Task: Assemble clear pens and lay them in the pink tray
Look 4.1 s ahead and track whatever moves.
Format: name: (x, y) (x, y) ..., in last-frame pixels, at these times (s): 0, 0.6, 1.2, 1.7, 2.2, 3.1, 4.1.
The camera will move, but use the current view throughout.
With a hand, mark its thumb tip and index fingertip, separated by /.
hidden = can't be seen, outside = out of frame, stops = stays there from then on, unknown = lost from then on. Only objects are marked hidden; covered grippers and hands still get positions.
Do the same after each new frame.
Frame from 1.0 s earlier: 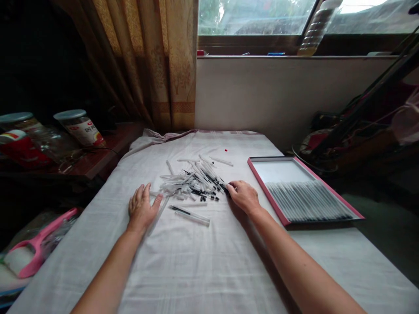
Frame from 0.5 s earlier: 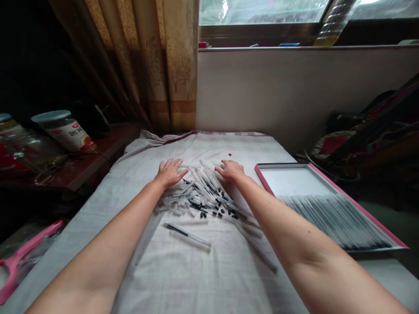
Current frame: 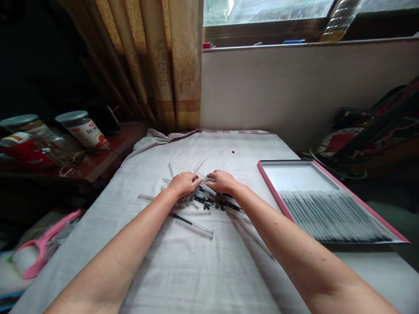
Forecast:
pile of clear pen parts: (202, 192) (194, 209) (201, 209) (201, 209) (203, 204) stops
clear pen barrel: hidden hidden hidden hidden hidden (195, 233) (205, 241)
thin black ink refill: hidden hidden hidden (250, 257) (250, 257) (231, 234) (235, 242)
left hand: (202, 179)/(198, 181) (161, 188)/(159, 179) (192, 182)/(191, 182) (166, 229)/(156, 201) (195, 216)/(185, 194) (196, 240)/(199, 233) (204, 248)/(207, 241)
right hand: (205, 183)/(206, 179) (221, 206)/(219, 192) (244, 237)/(248, 218) (264, 245)/(264, 236) (264, 218)/(263, 215) (232, 231)/(231, 234) (224, 240)/(221, 235)

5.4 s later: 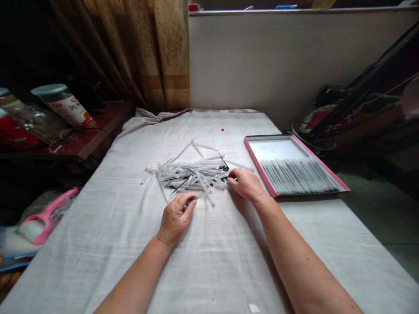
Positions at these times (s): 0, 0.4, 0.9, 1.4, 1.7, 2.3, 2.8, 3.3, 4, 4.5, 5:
clear pen barrel: (194, 198) (202, 200) (203, 200) (204, 202) (203, 201) (203, 202) (203, 202) (203, 202) (203, 202) (207, 206) (214, 196)
small black pen end plug: (228, 179) (220, 194) (217, 197) (218, 201) (218, 198) (217, 199) (218, 200) (218, 199) (217, 201) hidden hidden
left hand: (194, 202)/(197, 198) (197, 204)/(201, 201) (198, 205)/(202, 201) (200, 207)/(204, 202) (198, 206)/(203, 201) (199, 207)/(203, 201) (199, 207)/(203, 202) (199, 207)/(203, 202) (199, 207)/(203, 202) (200, 208)/(200, 206) (179, 193)/(180, 190)
right hand: (230, 179)/(229, 181) (221, 196)/(219, 193) (220, 199)/(216, 197) (219, 198)/(223, 210) (220, 201)/(218, 198) (219, 202)/(216, 200) (220, 201)/(218, 204) (219, 203)/(217, 201) (220, 204)/(217, 203) (213, 209)/(210, 200) (221, 201)/(215, 198)

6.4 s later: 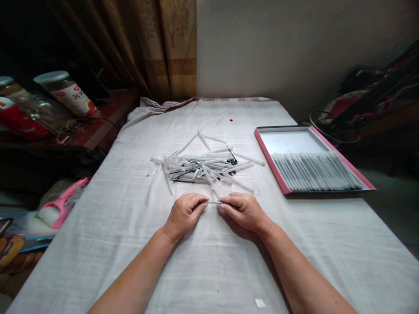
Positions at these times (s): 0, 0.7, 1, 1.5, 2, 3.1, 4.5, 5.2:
clear pen barrel: (217, 202) (264, 173) (311, 167) (310, 169) hidden hidden hidden hidden
clear pen cap: (208, 201) (254, 166) (307, 156) (305, 158) hidden hidden hidden hidden
left hand: (206, 204)/(209, 202) (202, 197)/(203, 182) (202, 197)/(207, 191) (202, 197)/(206, 192) (203, 198)/(207, 194) (203, 198)/(207, 194) (203, 198)/(208, 195) (203, 198)/(207, 188)
right hand: (221, 206)/(217, 205) (264, 177)/(259, 173) (311, 168)/(315, 166) (313, 168)/(314, 167) (300, 166)/(296, 163) (286, 165)/(281, 163) (230, 161)/(229, 160) (222, 188)/(216, 186)

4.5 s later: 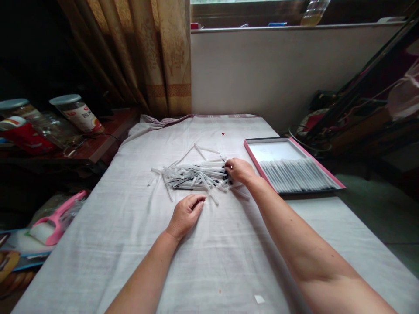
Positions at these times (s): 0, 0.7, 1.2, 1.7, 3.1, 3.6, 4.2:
small black pen end plug: hidden hidden hidden (225, 164) (232, 188) (234, 186) (224, 195)
left hand: (201, 203)/(206, 200) (202, 203)/(205, 193) (196, 199)/(198, 193) (195, 199)/(199, 193) (210, 183)/(208, 184) (205, 178)/(202, 183) (189, 175)/(189, 174)
right hand: (225, 169)/(224, 169) (218, 192)/(213, 191) (227, 168)/(224, 167) (226, 166)/(224, 166) (232, 188)/(231, 188) (235, 186)/(233, 186) (225, 199)/(221, 196)

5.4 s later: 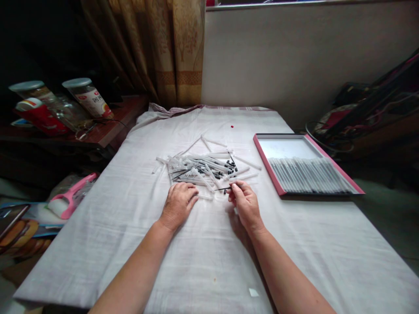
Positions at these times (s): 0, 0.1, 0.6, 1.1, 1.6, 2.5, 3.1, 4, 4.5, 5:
clear pen barrel: (199, 196) (199, 196) (200, 192) (202, 194) (198, 188) (206, 196) stops
thin black ink refill: (227, 188) (227, 188) (231, 189) (224, 192) (208, 182) hidden hidden hidden hidden hidden
left hand: (197, 197)/(199, 193) (197, 196)/(198, 194) (197, 195)/(200, 193) (198, 196)/(200, 193) (197, 192)/(198, 190) (202, 199)/(203, 197) stops
right hand: (231, 184)/(229, 186) (232, 184)/(232, 187) (239, 185)/(236, 188) (233, 187)/(231, 191) (220, 195)/(221, 177) (224, 194)/(226, 193) (222, 197)/(224, 196) (222, 198)/(223, 207) (222, 198)/(222, 205) (222, 200)/(221, 201)

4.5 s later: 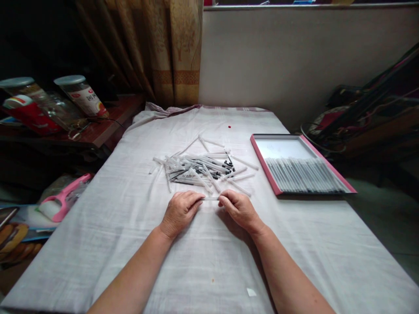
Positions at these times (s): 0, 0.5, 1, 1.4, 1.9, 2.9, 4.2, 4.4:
clear pen barrel: (206, 199) (205, 197) (205, 197) (205, 198) (209, 196) (221, 192) (232, 181) (229, 184)
small black pen end plug: (219, 199) (219, 197) (219, 197) (218, 198) (223, 195) (239, 192) hidden hidden
left hand: (201, 203)/(206, 198) (200, 202)/(204, 198) (200, 202)/(204, 198) (200, 202)/(204, 198) (200, 200)/(199, 202) (183, 189)/(184, 190) (188, 166)/(189, 164) (190, 168)/(188, 168)
right hand: (220, 198)/(220, 205) (220, 200)/(219, 201) (219, 200)/(217, 201) (220, 198)/(218, 204) (225, 193)/(223, 201) (226, 192)/(228, 195) (235, 185)/(232, 182) (232, 187)/(229, 184)

